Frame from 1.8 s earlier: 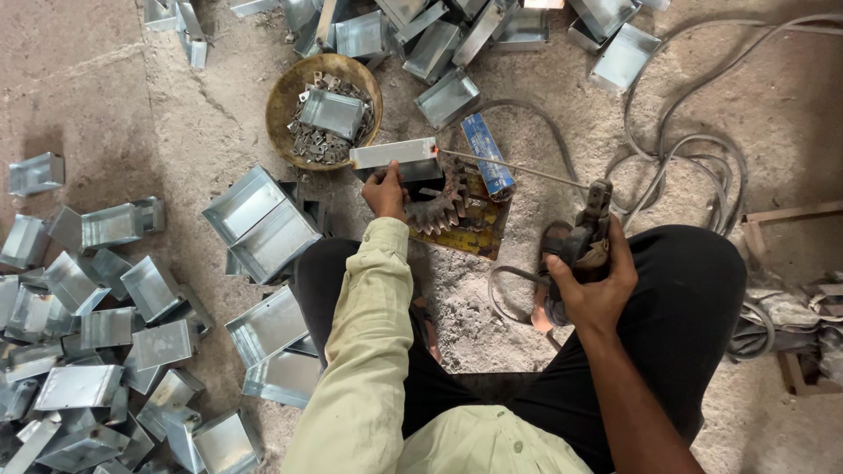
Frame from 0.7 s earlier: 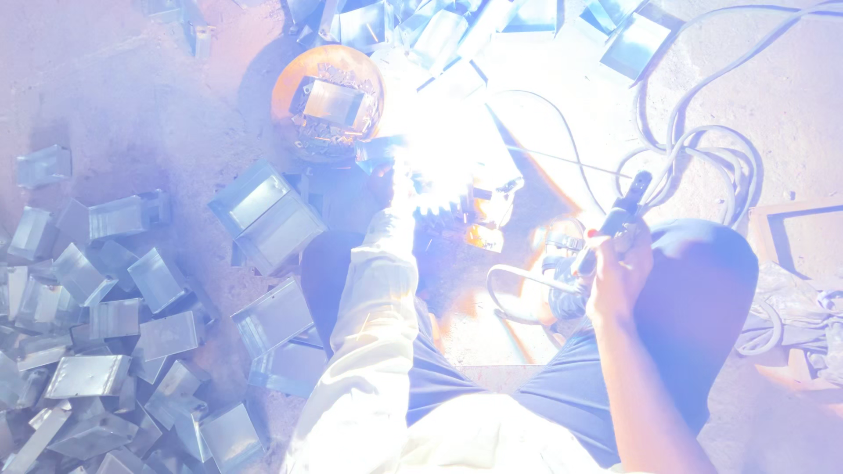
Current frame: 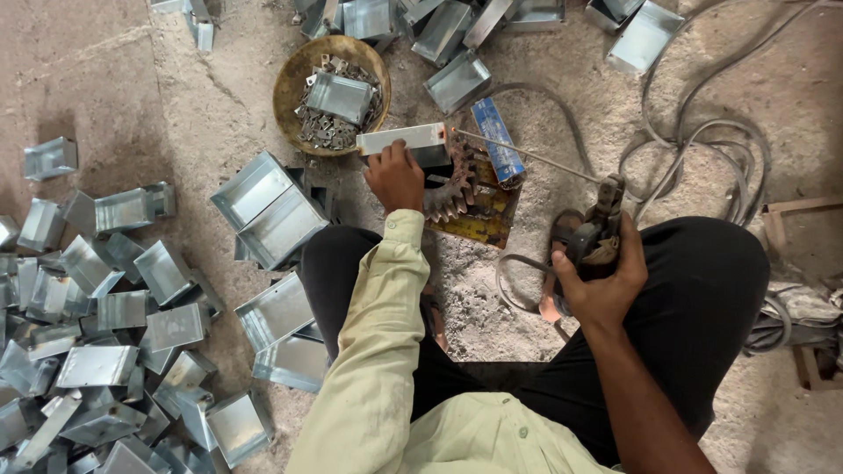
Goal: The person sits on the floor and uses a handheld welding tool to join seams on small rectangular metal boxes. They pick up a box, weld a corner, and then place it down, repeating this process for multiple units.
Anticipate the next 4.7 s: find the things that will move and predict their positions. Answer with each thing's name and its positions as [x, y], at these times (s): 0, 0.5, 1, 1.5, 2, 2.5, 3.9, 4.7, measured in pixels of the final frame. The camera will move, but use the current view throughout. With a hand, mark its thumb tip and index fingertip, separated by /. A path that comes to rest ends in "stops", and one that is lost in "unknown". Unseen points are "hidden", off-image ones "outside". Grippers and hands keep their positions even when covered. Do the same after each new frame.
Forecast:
welding electrode holder with rod: [597, 232] [592, 228] [592, 229] [592, 226] [592, 224] [607, 226] [594, 224] [619, 228]
right hand: [557, 252]/[611, 210] [553, 255]/[592, 213] [555, 252]/[606, 209] [557, 250]/[592, 212] [556, 251]/[593, 205] [565, 246]/[622, 205] [555, 241]/[594, 205] [578, 243]/[640, 207]

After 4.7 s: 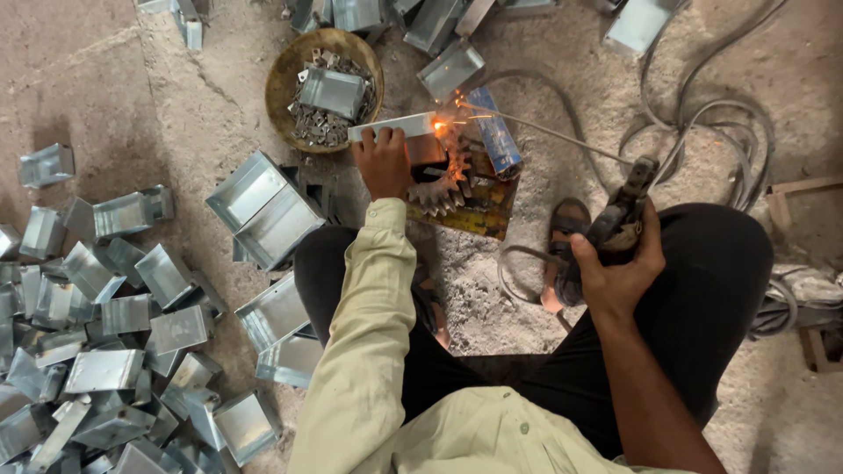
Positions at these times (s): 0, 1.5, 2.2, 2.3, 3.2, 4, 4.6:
welding electrode holder with rod: [616, 219] [644, 216] [637, 202] [638, 201] [619, 200] [591, 202] [561, 220]
rectangular galvanized metal box: [395, 136] [418, 159] outside outside hidden hidden hidden
rectangular galvanized metal box: [271, 311] [271, 311] [271, 311] [271, 311] [271, 311] [423, 144] [410, 146]
left hand: [401, 138]/[398, 136] [417, 147]/[414, 143] [32, 307]/[39, 290] [0, 384]/outside [235, 305]/[227, 302] [412, 128]/[415, 128] [392, 123]/[381, 104]
right hand: [575, 235]/[639, 195] [600, 229]/[657, 196] [605, 215]/[650, 191] [607, 211]/[649, 188] [582, 208]/[634, 171] [546, 219]/[612, 182] [527, 242]/[573, 193]

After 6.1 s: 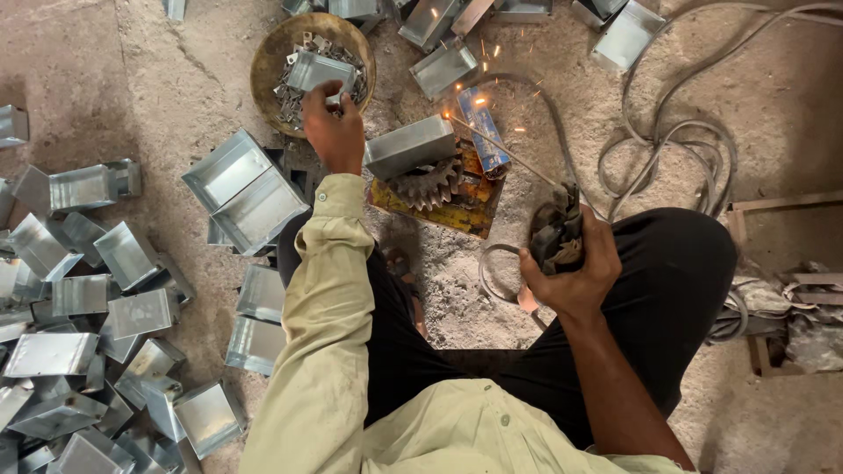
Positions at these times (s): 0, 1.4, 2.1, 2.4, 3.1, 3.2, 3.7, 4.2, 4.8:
welding electrode holder with rod: [560, 232] [578, 230] [559, 238] [555, 237] [555, 237] [555, 237] [559, 235] [566, 233] [573, 234]
rectangular galvanized metal box: [410, 146] [413, 105] [397, 120] [399, 122] [398, 123] [399, 124] [395, 120] [397, 124] [373, 143]
left hand: [347, 97]/[341, 87] [413, 131]/[395, 115] [394, 122]/[400, 123] [396, 124]/[397, 124] [396, 122]/[398, 131] [396, 121]/[398, 131] [398, 123]/[402, 131] [394, 124]/[398, 127] [391, 133]/[388, 117]
right hand: [528, 248]/[577, 205] [542, 243]/[594, 204] [530, 252]/[570, 216] [524, 252]/[562, 214] [525, 252]/[566, 213] [525, 252]/[566, 213] [527, 253]/[561, 219] [531, 251]/[577, 211] [539, 248]/[581, 209]

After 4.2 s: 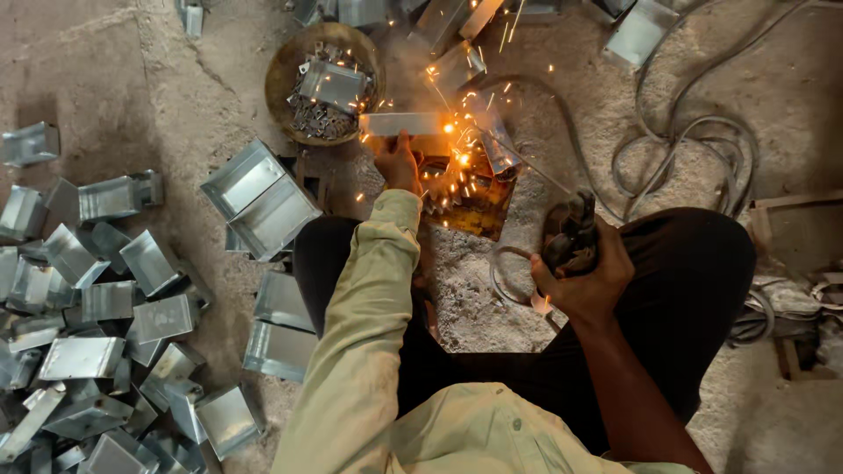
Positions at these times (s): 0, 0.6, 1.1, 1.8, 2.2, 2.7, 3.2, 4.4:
welding electrode holder with rod: [573, 237] [580, 237] [572, 237] [563, 235] [556, 239] [556, 236] [573, 237] [565, 238]
rectangular galvanized metal box: [406, 130] [382, 150] [410, 155] [409, 162] [409, 162] [409, 162] [409, 162] [412, 126]
left hand: [402, 130]/[407, 133] [400, 140]/[397, 124] [423, 134]/[427, 114] [358, 139]/[354, 129] [352, 138]/[351, 129] [355, 135]/[355, 127] [380, 128]/[367, 109] [403, 126]/[403, 129]
right hand: [538, 255]/[583, 215] [546, 252]/[588, 213] [540, 255]/[583, 215] [530, 259]/[569, 219] [525, 257]/[563, 215] [523, 255]/[556, 221] [537, 252]/[583, 212] [534, 256]/[577, 213]

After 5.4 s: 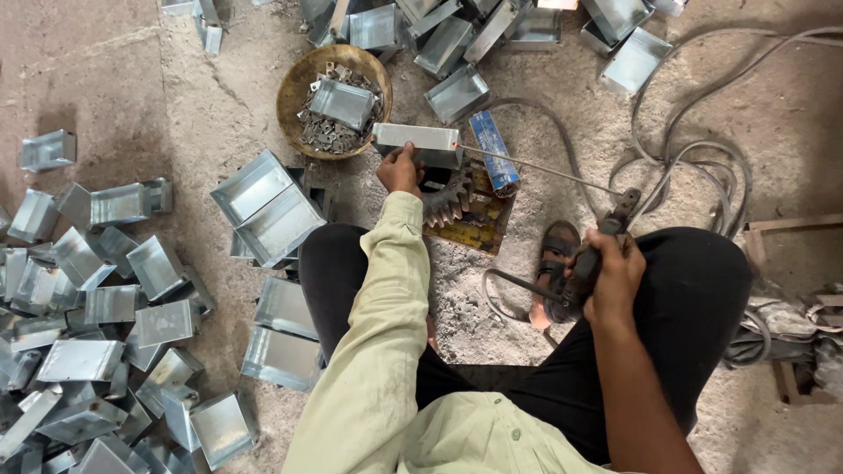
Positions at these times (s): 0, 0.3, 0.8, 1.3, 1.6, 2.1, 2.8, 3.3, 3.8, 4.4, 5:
welding electrode holder with rod: [599, 248] [543, 261] [575, 241] [561, 252] [553, 254] [558, 252] [558, 249] [575, 244] [592, 244] [611, 222] [576, 256]
rectangular galvanized metal box: [416, 144] [418, 143] [417, 140] [417, 141] [417, 141] [413, 138] [412, 138] [416, 138] [411, 151] outside hidden
rectangular galvanized metal box: [281, 358] [281, 358] [281, 358] [281, 358] [281, 358] [281, 358] [281, 358] [281, 358] [281, 358] [281, 358] [305, 371]
left hand: [409, 143]/[408, 147] [410, 142]/[409, 145] [409, 142]/[410, 146] [411, 141]/[410, 145] [411, 141]/[411, 144] [411, 139]/[412, 142] [411, 140]/[411, 144] [412, 138]/[414, 142] [408, 145]/[406, 145] [88, 340]/[71, 321] [299, 384]/[289, 388]
right hand: [589, 235]/[595, 235] [524, 275]/[557, 237] [545, 258]/[580, 230] [531, 265]/[575, 230] [526, 267]/[566, 230] [527, 269]/[563, 236] [526, 270]/[558, 232] [541, 262]/[580, 227] [554, 259]/[598, 232] [574, 247]/[604, 225] [541, 268]/[576, 240]

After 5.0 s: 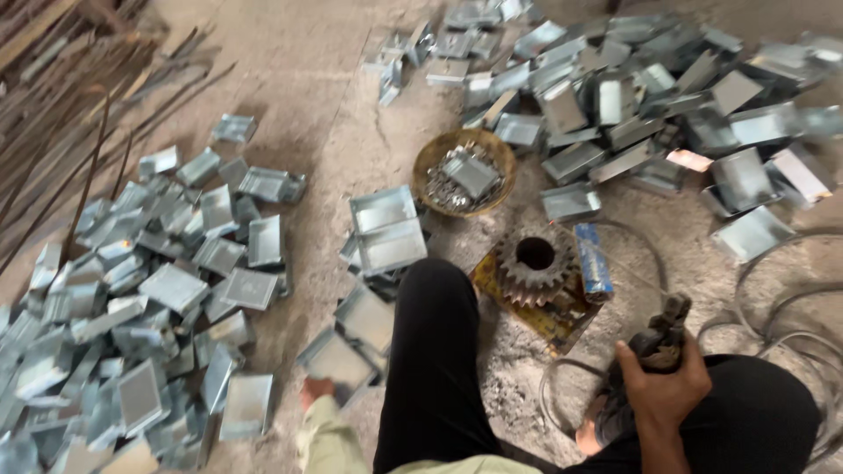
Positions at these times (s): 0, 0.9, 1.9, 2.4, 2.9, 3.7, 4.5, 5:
welding electrode holder with rod: [657, 342] [661, 322] [661, 317] [672, 318] [671, 314] [670, 315] [661, 315] [663, 313]
rectangular galvanized metal box: [337, 365] [528, 209] [539, 203] [532, 233] [528, 250] [526, 221] [534, 214] [539, 210]
left hand: [326, 374]/[313, 374] [505, 214]/[509, 188] [520, 238]/[526, 203] [522, 239]/[522, 225] [513, 229]/[516, 225] [522, 213]/[527, 213] [522, 241]/[532, 217] [516, 240]/[535, 212]
right hand: [621, 341]/[661, 329] [620, 321]/[687, 316] [623, 316]/[681, 312] [635, 317]/[694, 317] [634, 312]/[691, 312] [633, 315]/[691, 312] [622, 316]/[681, 309] [624, 313]/[679, 308]

